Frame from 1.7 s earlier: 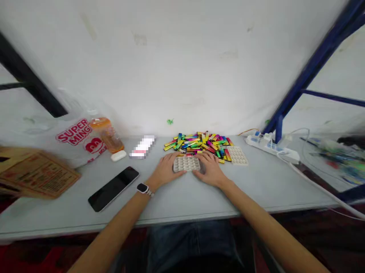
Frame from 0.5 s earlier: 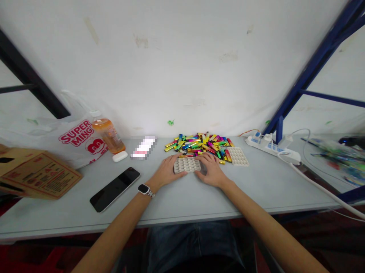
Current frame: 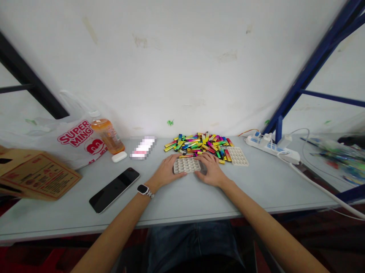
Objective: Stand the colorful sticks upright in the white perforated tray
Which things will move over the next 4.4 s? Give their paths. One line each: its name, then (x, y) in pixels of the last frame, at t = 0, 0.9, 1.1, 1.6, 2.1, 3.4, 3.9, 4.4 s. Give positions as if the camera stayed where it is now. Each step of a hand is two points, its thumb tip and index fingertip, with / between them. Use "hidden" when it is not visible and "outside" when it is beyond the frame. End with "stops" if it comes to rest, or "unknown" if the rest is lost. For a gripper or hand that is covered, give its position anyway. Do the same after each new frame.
left hand: (186, 174)/(183, 155) (186, 174)/(183, 156) (186, 174)/(183, 155) (186, 174)/(183, 155) (186, 173)/(182, 156) (186, 173)/(182, 156) (186, 161)/(184, 155) (188, 156)/(186, 157)
right hand: (196, 172)/(194, 160) (197, 171)/(195, 160) (198, 170)/(196, 160) (199, 168)/(197, 161) (200, 168)/(197, 161) (200, 168)/(198, 162) (203, 163)/(201, 161) (203, 160)/(201, 161)

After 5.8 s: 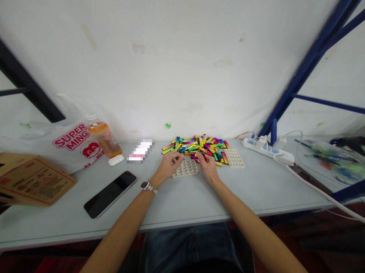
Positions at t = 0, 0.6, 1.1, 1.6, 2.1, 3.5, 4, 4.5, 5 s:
left hand: (184, 157)/(184, 161) (184, 157)/(184, 161) (184, 157)/(184, 162) (185, 159)/(184, 160) (186, 176)/(183, 157) (184, 178)/(183, 162) (184, 179)/(183, 162) (185, 179)/(182, 163) (174, 155)/(173, 151)
right hand: (197, 152)/(201, 163) (198, 154)/(200, 164) (198, 155)/(201, 165) (197, 153)/(200, 160) (196, 154)/(200, 157) (190, 154)/(190, 151) (189, 155)/(188, 149) (190, 155)/(189, 150) (190, 150)/(190, 145)

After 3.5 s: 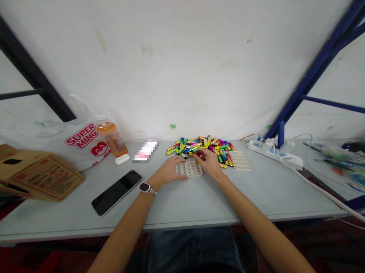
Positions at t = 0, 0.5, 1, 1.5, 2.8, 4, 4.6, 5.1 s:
green and gold stick: hidden hidden hidden hidden (200, 154) (202, 163) stops
left hand: (189, 179)/(187, 163) (188, 180)/(187, 163) (189, 180)/(187, 163) (179, 156)/(178, 152) (189, 162)/(189, 159) (189, 157)/(187, 163) stops
right hand: (195, 155)/(194, 152) (194, 156)/(192, 150) (194, 156)/(193, 151) (194, 151)/(194, 146) (201, 155)/(198, 152) (201, 156)/(200, 166) (203, 154)/(201, 166) (203, 151)/(196, 161)

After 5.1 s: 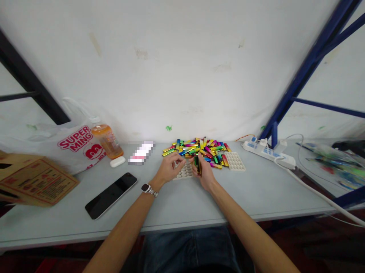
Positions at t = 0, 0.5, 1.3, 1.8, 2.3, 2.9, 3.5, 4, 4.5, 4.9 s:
left hand: (186, 161)/(185, 164) (186, 161)/(184, 164) (189, 164)/(190, 164) (189, 162)/(193, 158) (190, 164)/(197, 156) (191, 168)/(190, 150) (189, 175)/(185, 156) stops
right hand: (198, 153)/(192, 162) (195, 157)/(198, 156) (194, 159)/(193, 158) (194, 159)/(191, 156) (194, 161)/(194, 156) (201, 165)/(202, 164) (201, 161)/(202, 164) (196, 162)/(196, 157) (199, 156)/(195, 167) (202, 153)/(201, 169)

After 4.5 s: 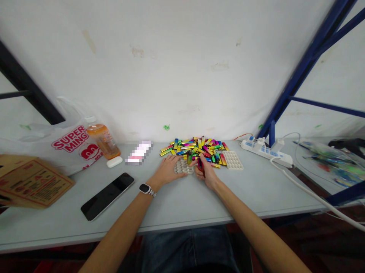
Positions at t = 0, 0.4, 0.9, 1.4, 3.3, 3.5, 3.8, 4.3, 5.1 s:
magenta and gold stick: (200, 163) (199, 164) (200, 166) hidden (200, 166) (200, 166) (200, 166) (195, 165) (190, 160)
left hand: (187, 174)/(184, 158) (187, 174)/(184, 158) (191, 167)/(190, 150) (191, 166)/(195, 153) (184, 162)/(185, 149) (184, 161)/(185, 149) (184, 161)/(184, 150) (182, 158)/(182, 159) (185, 162)/(193, 156)
right hand: (197, 155)/(193, 167) (200, 153)/(199, 168) (202, 153)/(199, 171) unknown

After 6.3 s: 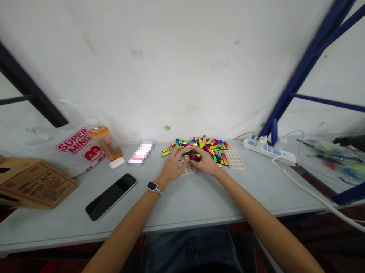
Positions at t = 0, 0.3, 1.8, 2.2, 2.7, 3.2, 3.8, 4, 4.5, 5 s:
blue and gold stick: hidden hidden (200, 159) (201, 168) (201, 166) (202, 167) (201, 166) (201, 166) (201, 165) (193, 158)
left hand: (188, 158)/(191, 148) (200, 163)/(199, 149) (190, 158)/(191, 151) (185, 153)/(186, 152) (185, 152)/(187, 155) (185, 152)/(186, 155) (185, 153)/(187, 156) (185, 153)/(186, 156) (184, 153)/(186, 155) (189, 157)/(189, 156)
right hand: (190, 161)/(187, 148) (198, 163)/(194, 147) (201, 151)/(198, 158) (200, 158)/(197, 171) (201, 159)/(199, 171) (202, 156)/(198, 172) (201, 159)/(199, 171) (202, 159)/(199, 171) (204, 155)/(196, 165) (195, 159)/(195, 158)

